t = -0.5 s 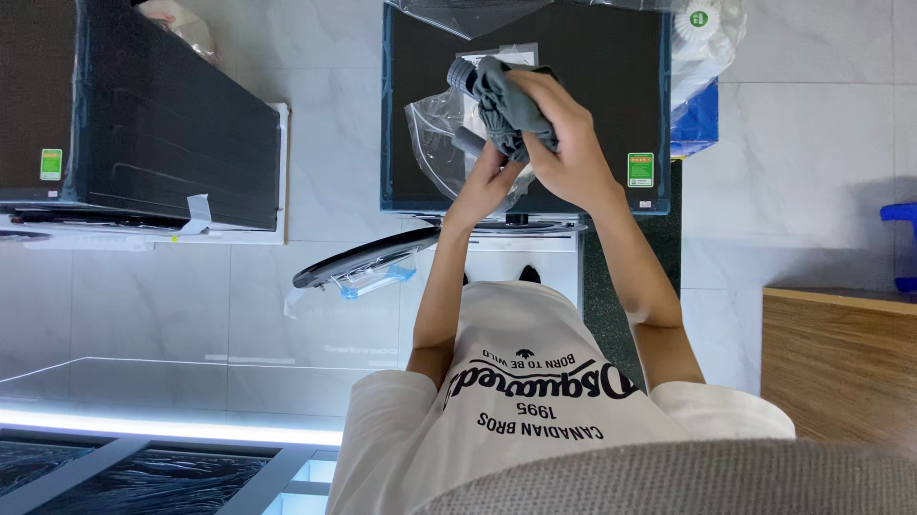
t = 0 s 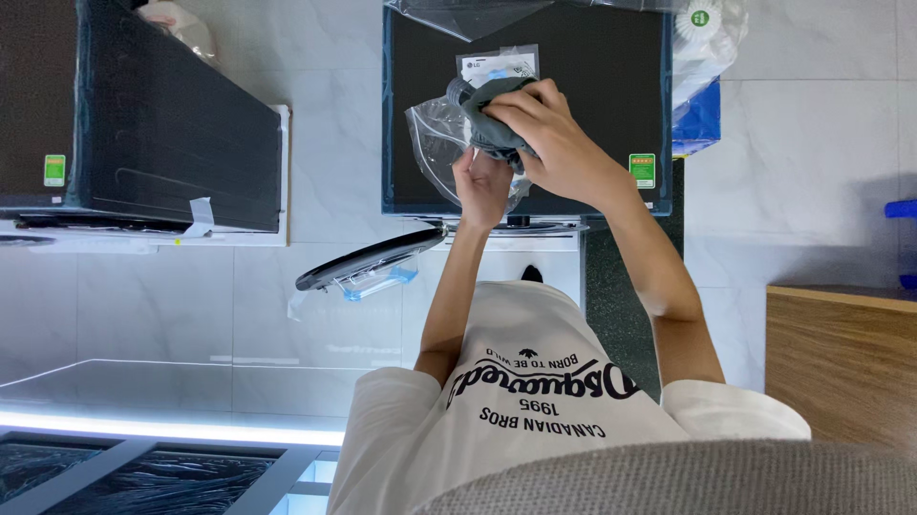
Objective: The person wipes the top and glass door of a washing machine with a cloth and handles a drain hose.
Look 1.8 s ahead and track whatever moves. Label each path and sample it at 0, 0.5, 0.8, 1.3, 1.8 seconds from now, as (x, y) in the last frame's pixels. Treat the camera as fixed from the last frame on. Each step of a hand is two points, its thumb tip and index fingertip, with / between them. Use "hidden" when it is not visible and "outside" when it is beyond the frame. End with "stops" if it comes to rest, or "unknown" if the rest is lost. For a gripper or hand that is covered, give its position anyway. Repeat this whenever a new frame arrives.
gray cloth: (499, 117) (511, 128) (529, 141) (513, 142) (531, 158)
curved gray plastic hose bracket: (464, 97) (456, 99) (466, 103) (475, 101) (477, 117)
left hand: (466, 148)/(506, 122) (454, 123)/(490, 92) (426, 104)/(467, 76) (472, 109)/(498, 80) (441, 101)/(475, 85)
right hand: (521, 151)/(488, 112) (528, 177)/(496, 143) (546, 177)/(524, 139) (526, 164)/(518, 126) (538, 187)/(520, 146)

